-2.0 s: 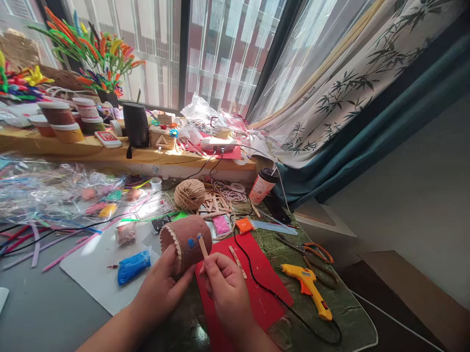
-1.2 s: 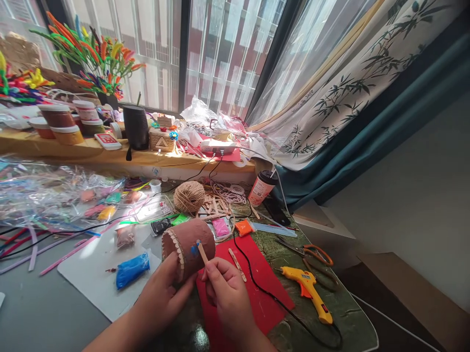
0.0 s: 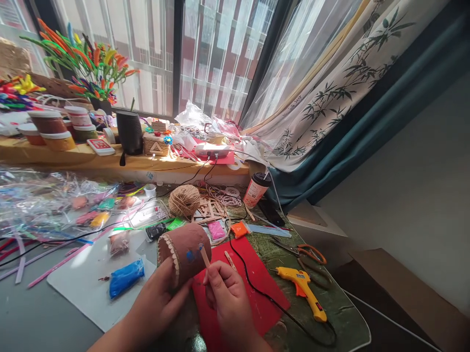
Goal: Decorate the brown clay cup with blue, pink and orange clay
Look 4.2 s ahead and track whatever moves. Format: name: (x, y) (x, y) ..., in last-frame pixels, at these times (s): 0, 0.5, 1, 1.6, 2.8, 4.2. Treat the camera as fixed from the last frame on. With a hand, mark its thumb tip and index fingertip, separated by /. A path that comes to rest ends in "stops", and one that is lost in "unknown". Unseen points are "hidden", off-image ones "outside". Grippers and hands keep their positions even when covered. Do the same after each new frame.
brown clay cup: (184, 251) (183, 250) (184, 253) (183, 259) (191, 258) (187, 263)
wooden craft stick: (206, 257) (202, 261) (192, 268) (195, 279) (198, 265) (197, 283)
left hand: (191, 278)/(194, 261) (189, 274)/(190, 255) (186, 285)/(187, 260) (180, 260)/(186, 253) (194, 279)/(193, 267) (177, 265)/(185, 263)
right hand: (210, 266)/(205, 285) (207, 268)/(202, 286) (199, 277)/(194, 294) (201, 287)/(191, 304) (211, 265)/(214, 279) (204, 287)/(219, 304)

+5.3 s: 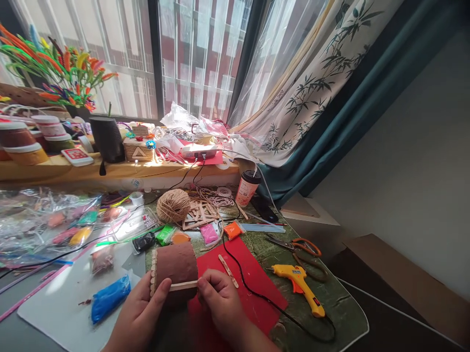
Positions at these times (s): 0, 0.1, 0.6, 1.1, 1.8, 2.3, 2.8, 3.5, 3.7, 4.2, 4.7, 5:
wooden craft stick: (184, 286) (183, 284) (184, 284) (180, 293) (181, 294) (185, 283) (184, 285) (196, 269) (193, 270) (183, 276) stops
left hand: (170, 276)/(177, 269) (167, 276)/(175, 267) (155, 271)/(174, 265) (152, 277)/(177, 262) (155, 282)/(176, 269) (159, 277)/(178, 270) unknown
right hand: (199, 277)/(202, 298) (201, 277)/(203, 299) (202, 277)/(202, 300) (196, 283)/(205, 305) (198, 282)/(203, 305) (201, 276)/(208, 297) (205, 277)/(207, 297) (213, 265)/(212, 287) (211, 267)/(209, 288) (268, 217)/(262, 216) (268, 213)/(271, 209) (267, 213)/(270, 208)

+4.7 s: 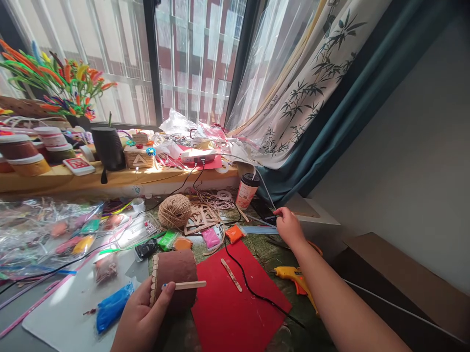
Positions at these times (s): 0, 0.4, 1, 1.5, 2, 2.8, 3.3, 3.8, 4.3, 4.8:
brown clay cup: (175, 280) (177, 279) (178, 280) (178, 279) (177, 280) (181, 281) (175, 278) (170, 269) (167, 271) (171, 272)
wooden craft stick: (188, 285) (190, 285) (191, 286) (191, 287) (191, 288) (190, 303) (184, 291) (176, 285) (177, 286) (184, 284)
left hand: (175, 279)/(177, 274) (178, 279)/(180, 276) (180, 282)/(182, 277) (177, 281)/(180, 277) (178, 281)/(179, 276) (180, 289)/(180, 295) (153, 275)/(169, 287) (158, 290)/(169, 265) (164, 298)/(168, 264) (164, 301)/(169, 268)

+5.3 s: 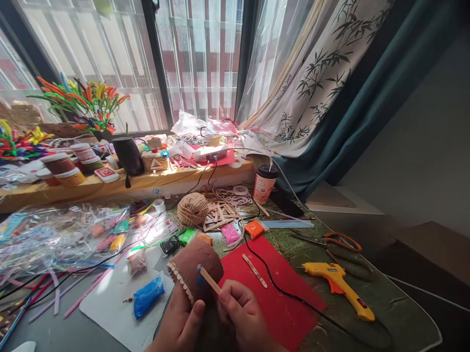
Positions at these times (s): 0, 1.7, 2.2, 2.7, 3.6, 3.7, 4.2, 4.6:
wooden craft stick: (210, 281) (206, 282) (205, 291) (204, 286) (205, 284) (207, 289) (202, 292) (205, 282)
right hand: (223, 288)/(226, 309) (215, 291)/(221, 312) (212, 298)/(218, 319) (213, 295)/(220, 317) (213, 295)/(220, 317) (214, 298)/(219, 320) (208, 302)/(214, 323) (212, 294)/(217, 316)

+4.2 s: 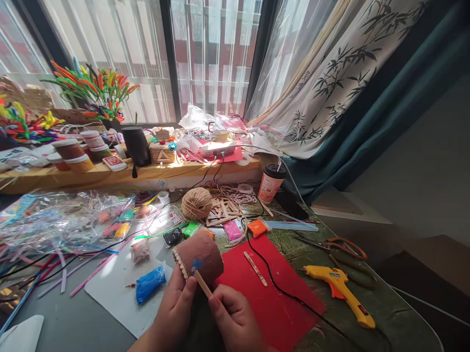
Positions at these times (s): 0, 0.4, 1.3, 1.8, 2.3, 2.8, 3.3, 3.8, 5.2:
wooden craft stick: (203, 285) (207, 275) (218, 276) (212, 277) (211, 279) (206, 286) (204, 280) (205, 283) (207, 284)
left hand: (194, 272)/(198, 256) (198, 275)/(200, 259) (196, 266)/(196, 263) (189, 266)/(195, 267) (190, 263)/(198, 260) (198, 265)/(198, 262) (197, 265)/(196, 263) (198, 269)/(198, 267) (190, 263)/(198, 264)
right hand: (210, 295)/(214, 315) (214, 287)/(217, 309) (218, 289)/(210, 314) (213, 294)/(208, 322) (210, 296)/(201, 319) (202, 302)/(194, 316) (211, 288)/(203, 310) (207, 293)/(203, 308) (211, 292)/(201, 311)

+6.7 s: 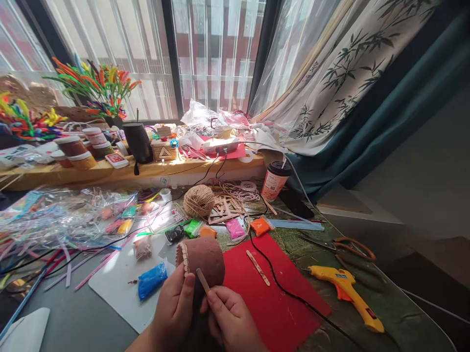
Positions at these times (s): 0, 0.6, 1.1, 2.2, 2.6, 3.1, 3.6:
wooden craft stick: (203, 282) (205, 276) (212, 275) (213, 275) (215, 271) (214, 276) (213, 278)
left hand: (192, 271)/(201, 283) (190, 265)/(198, 274) (198, 267)/(200, 262) (204, 270)/(203, 265) (196, 269)/(202, 257) (202, 269)/(206, 272) (196, 268)/(204, 259)
right hand: (211, 289)/(205, 311) (212, 283)/(202, 303) (227, 272)/(224, 281) (226, 270)/(227, 281) (236, 268)/(230, 279) (229, 269)/(229, 290) (234, 272)/(230, 289)

